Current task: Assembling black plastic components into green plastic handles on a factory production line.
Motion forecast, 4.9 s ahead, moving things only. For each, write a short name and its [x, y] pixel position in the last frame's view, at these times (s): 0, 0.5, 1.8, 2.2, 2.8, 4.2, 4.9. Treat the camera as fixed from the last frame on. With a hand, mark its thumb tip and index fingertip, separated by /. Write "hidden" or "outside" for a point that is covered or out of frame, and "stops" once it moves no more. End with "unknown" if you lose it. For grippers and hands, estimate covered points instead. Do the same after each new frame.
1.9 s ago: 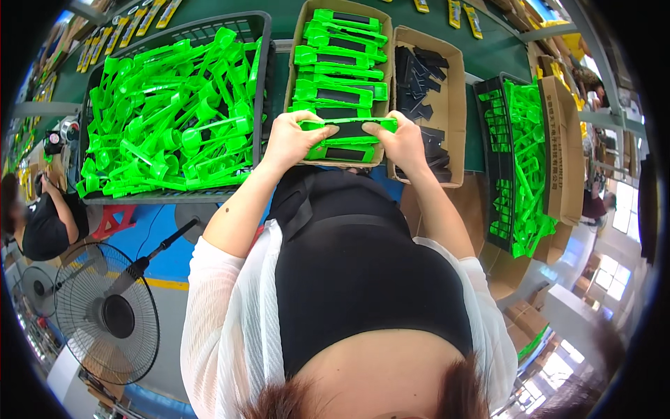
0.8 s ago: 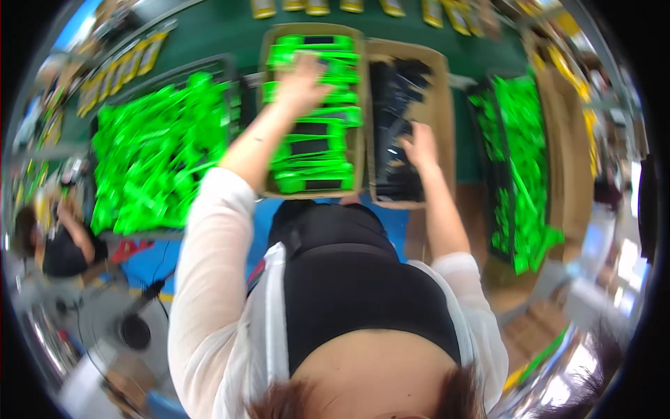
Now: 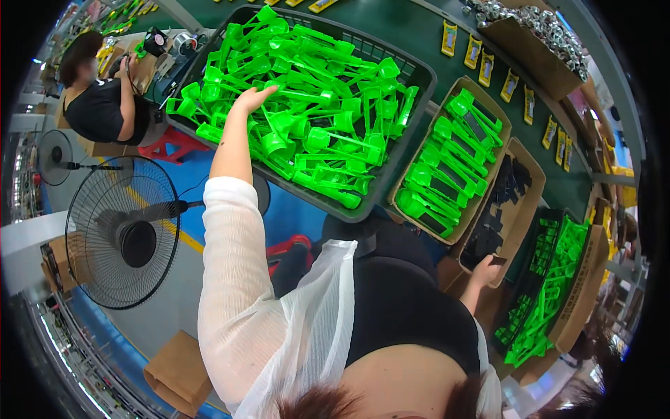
green plastic handle: hidden hidden [477, 211] [467, 186] [463, 215] [448, 207] [460, 207]
black rectangular panel: [497, 261] [494, 256] [506, 230] [490, 230] [473, 227] [455, 208] [466, 206]
left hand: [280, 90]/[256, 90] [367, 126]/[354, 113] [506, 180]/[504, 200] [470, 210]/[484, 193] [467, 218]/[471, 214] [454, 209]/[456, 207] [462, 210]/[463, 206]
right hand: [493, 254]/[494, 256] [488, 250]/[488, 255] [514, 245]/[508, 248] [505, 253]/[501, 254] [500, 241]/[494, 250] [477, 218]/[483, 223] [478, 220]/[485, 213]

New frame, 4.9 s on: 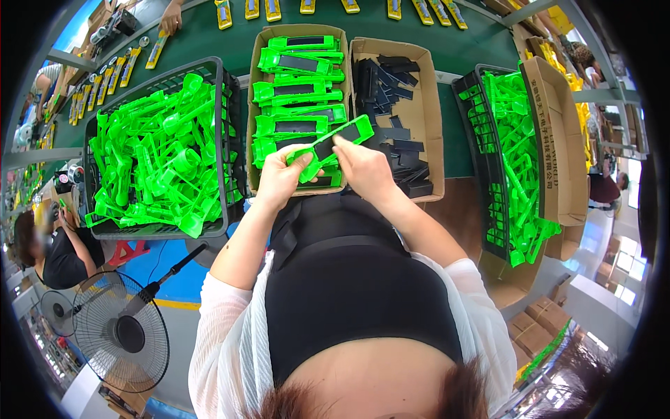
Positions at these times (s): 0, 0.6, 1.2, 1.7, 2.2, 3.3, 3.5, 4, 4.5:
green plastic handle: [329, 147] [327, 156] [320, 161] [321, 164] [327, 161] [293, 75] [301, 77] stops
black rectangular panel: [335, 141] [335, 153] [329, 160] [330, 163] [331, 159] [296, 75] [306, 76] stops
left hand: [311, 155]/[315, 148] [306, 159]/[311, 155] [302, 162]/[306, 158] [306, 165]/[309, 162] [307, 163]/[310, 159] [310, 89]/[306, 66] [320, 94]/[313, 74] [195, 141]/[180, 121] [199, 111]/[176, 107]
right hand: [338, 150]/[344, 138] [356, 150]/[363, 165] [349, 156]/[353, 165] [346, 157]/[353, 166] [347, 153]/[364, 153] [374, 159]/[377, 149] [398, 154]/[405, 134] [408, 136]/[406, 139] [396, 141]/[399, 143]

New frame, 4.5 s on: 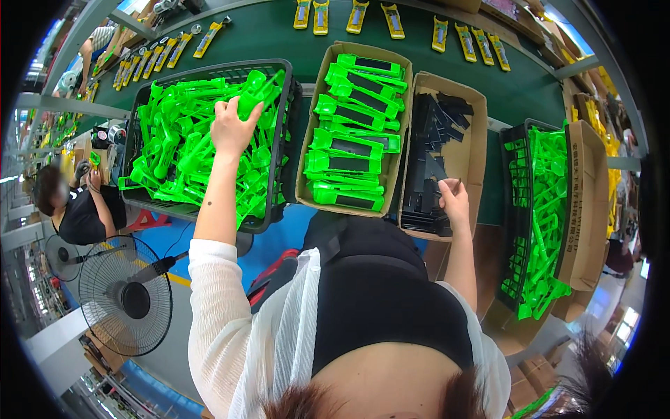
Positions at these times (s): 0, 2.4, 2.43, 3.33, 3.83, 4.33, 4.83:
black rectangular panel: hidden [355, 167] [355, 168] [363, 189] [362, 195] [395, 180] [407, 205]
black rectangular panel: [453, 186] hidden hidden hidden [613, 92] [432, 183] [396, 223]
left hand: [261, 108]/[239, 98] [363, 158]/[367, 160] [362, 160]/[366, 161] [368, 179]/[372, 183] [368, 183]/[369, 179] [406, 180]/[401, 170] [325, 167]/[327, 157]

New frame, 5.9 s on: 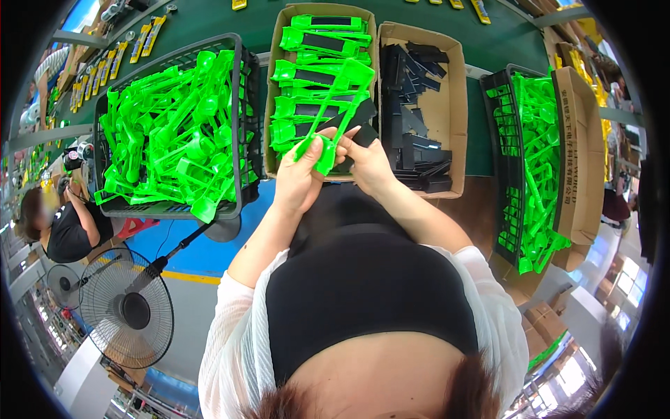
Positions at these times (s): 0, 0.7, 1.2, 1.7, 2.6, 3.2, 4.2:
black rectangular panel: [356, 118] [352, 124] [352, 148] [340, 152] [340, 148] [350, 153] [349, 150]
black rectangular panel: [361, 141] [380, 140] [398, 141] [378, 145] [376, 137] hidden [421, 152]
green plastic handle: [335, 113] [321, 93] [332, 146] [331, 154] [335, 149] [344, 156] [344, 153]
left hand: [314, 140]/[331, 132] [310, 121]/[329, 116] [307, 146]/[313, 141] [311, 154]/[314, 153] [337, 152]/[326, 146] [354, 158]/[336, 161] [344, 153]/[340, 148]
right hand: [339, 136]/[339, 143] [359, 139]/[360, 140] [373, 149]/[380, 156] [358, 149]/[373, 158] [352, 145]/[365, 147] [357, 167]/[370, 146] [399, 153]/[394, 148]

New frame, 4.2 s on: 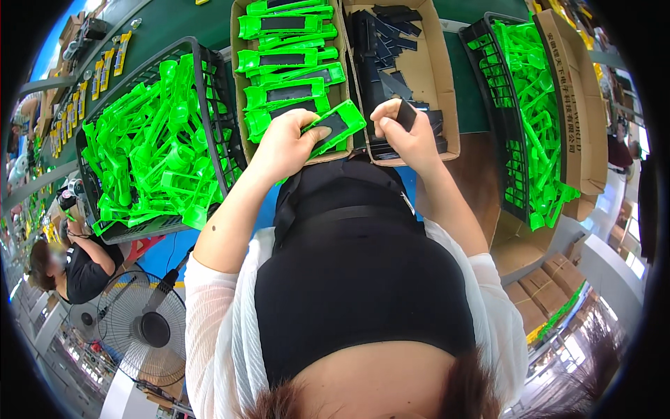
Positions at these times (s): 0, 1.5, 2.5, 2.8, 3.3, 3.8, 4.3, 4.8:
black rectangular panel: [329, 128] [312, 90] [295, 64] stops
black rectangular panel: [405, 116] [413, 98] [336, 99] [311, 112] [311, 118] [314, 137] [317, 132] [312, 134]
green plastic handle: [323, 132] [308, 92] [291, 65] stops
green plastic handle: hidden hidden [251, 93] [282, 89] [285, 92] [303, 137] stops
left hand: [323, 132]/[319, 127] [314, 92]/[319, 81] [236, 133]/[257, 124] [272, 125]/[289, 117] [271, 132]/[289, 123] [273, 144]/[276, 134] [278, 141]/[281, 134] [281, 145]/[284, 138]
right hand: [382, 121]/[375, 117] [384, 95]/[380, 100] [331, 102]/[326, 98] [333, 106]/[329, 102] [336, 112]/[336, 118] [338, 131]/[358, 143] [338, 129]/[353, 141] [331, 125]/[352, 124]

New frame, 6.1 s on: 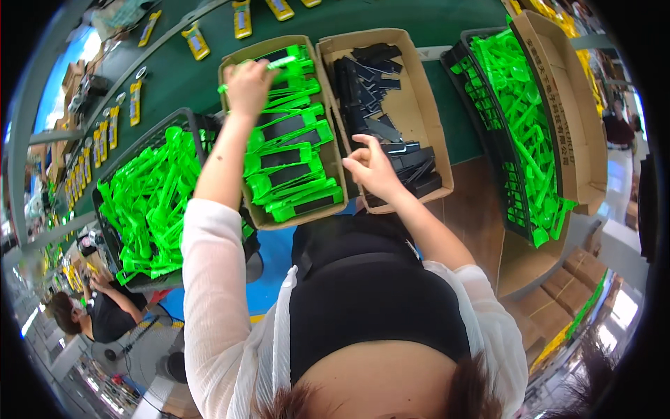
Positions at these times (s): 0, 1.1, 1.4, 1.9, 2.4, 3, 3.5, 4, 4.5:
black rectangular panel: [264, 70] [258, 90] stops
green plastic handle: [259, 73] [256, 88] stops
green plastic handle: hidden [173, 182] [155, 183] [259, 165] [284, 165] [290, 199] [296, 192] [302, 184] [288, 172]
black rectangular panel: hidden [387, 102] [405, 121] [320, 163] [297, 178] [297, 194] [300, 189] [310, 180] [291, 170]
left hand: [281, 76]/[269, 68] [189, 184]/[185, 188] [169, 181]/[174, 176] [265, 191]/[265, 177] [274, 196]/[283, 185] [273, 208]/[275, 199] [278, 205]/[277, 197] [309, 183]/[300, 175] [323, 184]/[305, 152]
right hand: [348, 161]/[356, 141] [396, 119]/[407, 123] [410, 125]/[411, 130] [319, 184]/[319, 172] [310, 177]/[313, 181] [310, 186]/[334, 192] [314, 180]/[333, 175] [313, 189]/[327, 168] [382, 115]/[390, 110]

